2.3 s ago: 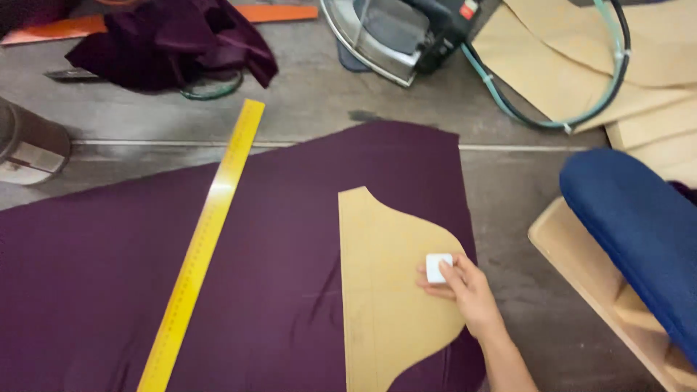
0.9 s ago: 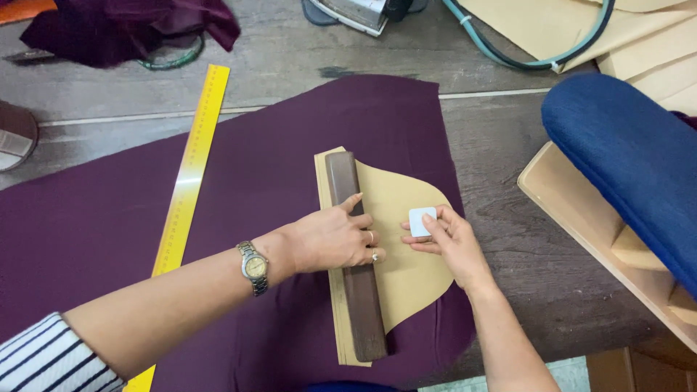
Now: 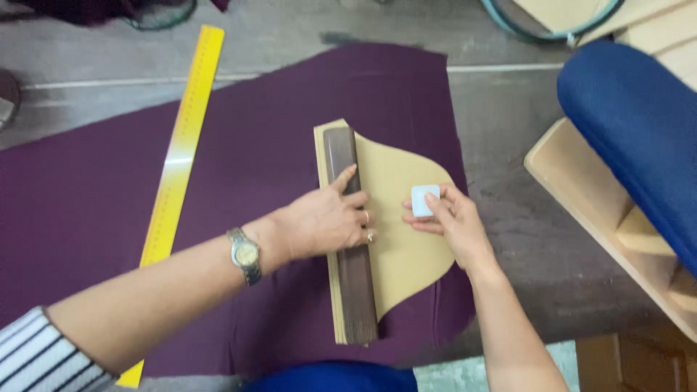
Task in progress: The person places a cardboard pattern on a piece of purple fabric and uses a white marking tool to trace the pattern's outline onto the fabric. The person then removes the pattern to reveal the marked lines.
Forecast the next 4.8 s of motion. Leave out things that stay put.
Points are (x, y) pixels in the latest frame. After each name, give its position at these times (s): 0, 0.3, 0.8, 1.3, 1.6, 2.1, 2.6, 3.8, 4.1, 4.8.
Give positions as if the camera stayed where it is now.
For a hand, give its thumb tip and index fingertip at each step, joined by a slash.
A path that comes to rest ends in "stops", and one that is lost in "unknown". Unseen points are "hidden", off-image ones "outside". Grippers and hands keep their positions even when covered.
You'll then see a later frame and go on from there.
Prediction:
white square tailor's chalk: (425, 200) (426, 194) (421, 195) (421, 198) (421, 198) (421, 198) (422, 198) (503, 194) stops
left hand: (353, 235)/(355, 234) (359, 234)/(359, 228) (346, 221)/(357, 224) (325, 216)/(359, 206) (336, 189)/(366, 177) (239, 213)/(228, 174) (227, 220)/(210, 180) (418, 235)/(438, 214) stops
right hand: (427, 194)/(420, 195) (429, 188)/(421, 193) (426, 189)/(419, 194) (425, 192)/(418, 195) (426, 192)/(419, 195) (426, 192)/(419, 196) (427, 192)/(421, 195) (505, 195)/(506, 187) (510, 196)/(510, 186) (502, 200)/(509, 179)

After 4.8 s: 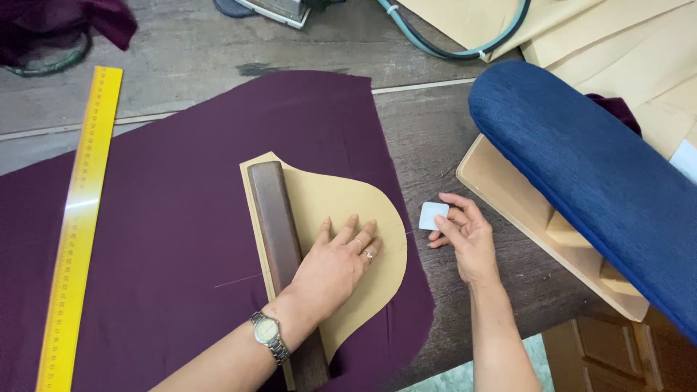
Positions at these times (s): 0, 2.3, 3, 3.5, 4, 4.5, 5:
white square tailor's chalk: (433, 216) (369, 229) (377, 215) (319, 149) (217, 139) (220, 141) (222, 144)
left hand: (361, 265)/(376, 245) (307, 308)/(312, 295) (246, 192)/(249, 172) (229, 187)/(241, 171) (234, 193)/(242, 172) (238, 197)/(243, 176) (239, 197)/(243, 175)
right hand: (435, 219)/(441, 196) (540, 190)/(527, 188) (373, 228)/(389, 213) (325, 158)/(325, 150) (231, 141)/(223, 138) (233, 143)/(226, 142) (236, 145)/(229, 147)

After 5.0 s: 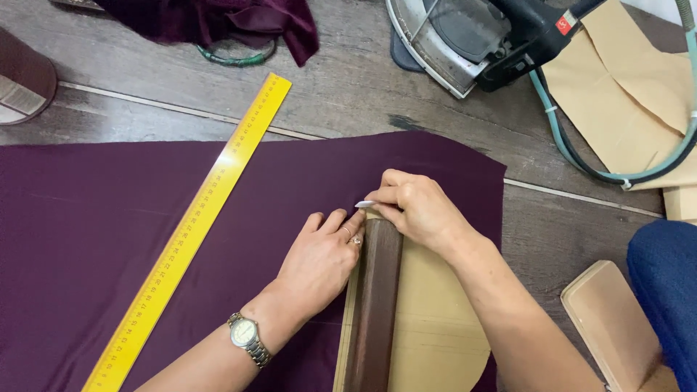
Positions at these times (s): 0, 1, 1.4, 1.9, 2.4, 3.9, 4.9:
white square tailor's chalk: (367, 204) (385, 203) (393, 200) (389, 202) (404, 202) (402, 207) (413, 218)
left hand: (351, 252)/(360, 229) (351, 249)/(360, 231) (355, 205)/(357, 202) (366, 206)/(367, 206) (368, 207)/(366, 208) (377, 207)/(375, 204) (383, 207)/(379, 205)
right hand: (375, 206)/(367, 204) (396, 205)/(388, 204) (404, 203)/(394, 197) (401, 204)/(391, 200) (417, 202)/(406, 200) (408, 213)/(406, 213) (417, 224)/(416, 223)

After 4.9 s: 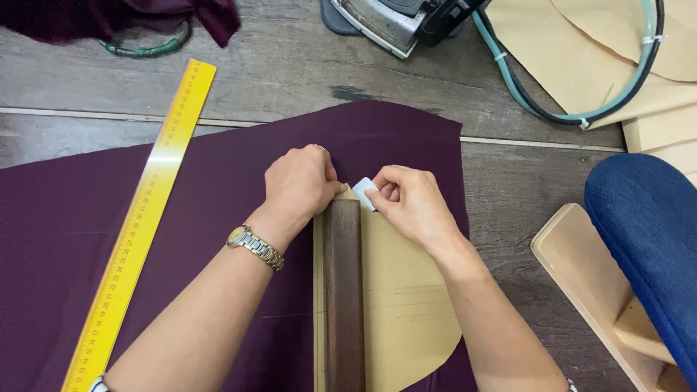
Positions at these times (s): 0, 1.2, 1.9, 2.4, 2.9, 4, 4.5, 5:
white square tailor's chalk: (366, 193) (379, 200) (382, 205) (409, 212) (391, 208) (394, 210) (405, 216) (438, 227)
left hand: (335, 186)/(331, 185) (400, 280)/(394, 237) (399, 281)/(404, 235) (410, 282)/(408, 240) (407, 281)/(413, 243) (408, 280)/(418, 246) stops
right hand: (373, 198)/(372, 197) (384, 201)/(384, 204) (389, 205)/(391, 212) (418, 214)/(414, 214) (398, 211)/(397, 211) (403, 214)/(400, 213) (414, 220)/(416, 223) (447, 230)/(444, 232)

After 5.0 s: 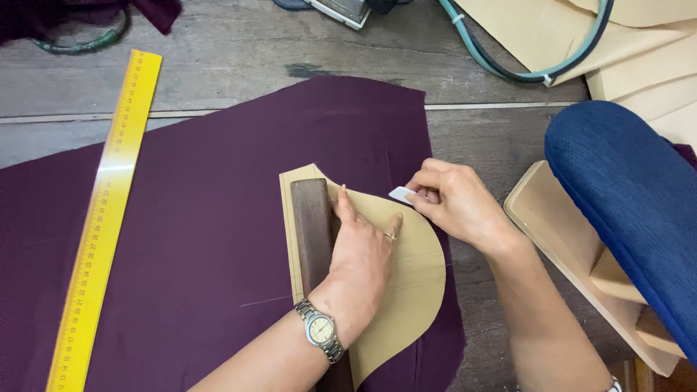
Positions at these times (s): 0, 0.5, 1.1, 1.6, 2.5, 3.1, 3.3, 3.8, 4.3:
white square tailor's chalk: (404, 196) (395, 196) (437, 206) (425, 205) (436, 215) (438, 217) (436, 216) (454, 237) (448, 229)
left hand: (377, 249)/(395, 219) (376, 247)/(402, 219) (381, 249)/(400, 220) (410, 270)/(420, 233) (409, 266)/(422, 234) (411, 269)/(429, 239) (412, 272)/(431, 241) (415, 275)/(430, 244) (415, 278)/(433, 249)
right hand: (413, 198)/(410, 200) (404, 198)/(402, 200) (446, 210)/(444, 209) (430, 205)/(429, 208) (444, 220)/(441, 218) (445, 222)/(442, 220) (445, 221)/(441, 219) (461, 242)/(460, 240) (455, 233)/(454, 231)

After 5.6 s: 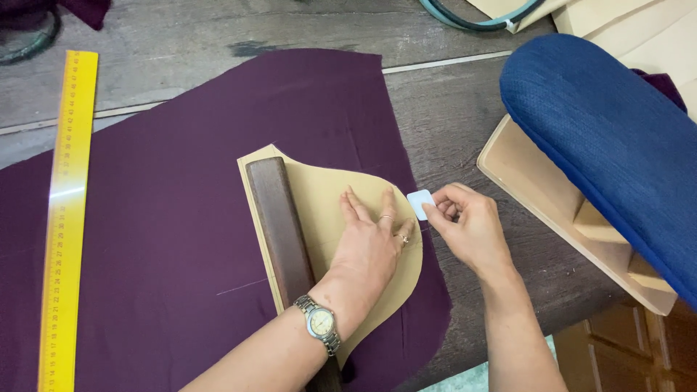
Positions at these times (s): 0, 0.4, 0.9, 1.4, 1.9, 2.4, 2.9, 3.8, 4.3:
white square tailor's chalk: (421, 205) (436, 219) (435, 215) (430, 214) (442, 234) (433, 227) (440, 254) (441, 239) (439, 241)
left hand: (387, 248)/(408, 224) (388, 254)/(408, 228) (387, 254)/(408, 228) (391, 258)/(414, 235) (390, 261)/(414, 238) (391, 262)/(414, 243) (388, 265)/(414, 248) (396, 270)/(415, 255) (395, 270)/(417, 257)
right hand: (428, 209)/(428, 208) (443, 226)/(443, 224) (440, 219)/(441, 220) (435, 218)/(435, 217) (448, 241)/(447, 239) (440, 232)/(440, 231) (446, 260)/(444, 259) (449, 246)/(449, 247) (446, 246)/(447, 247)

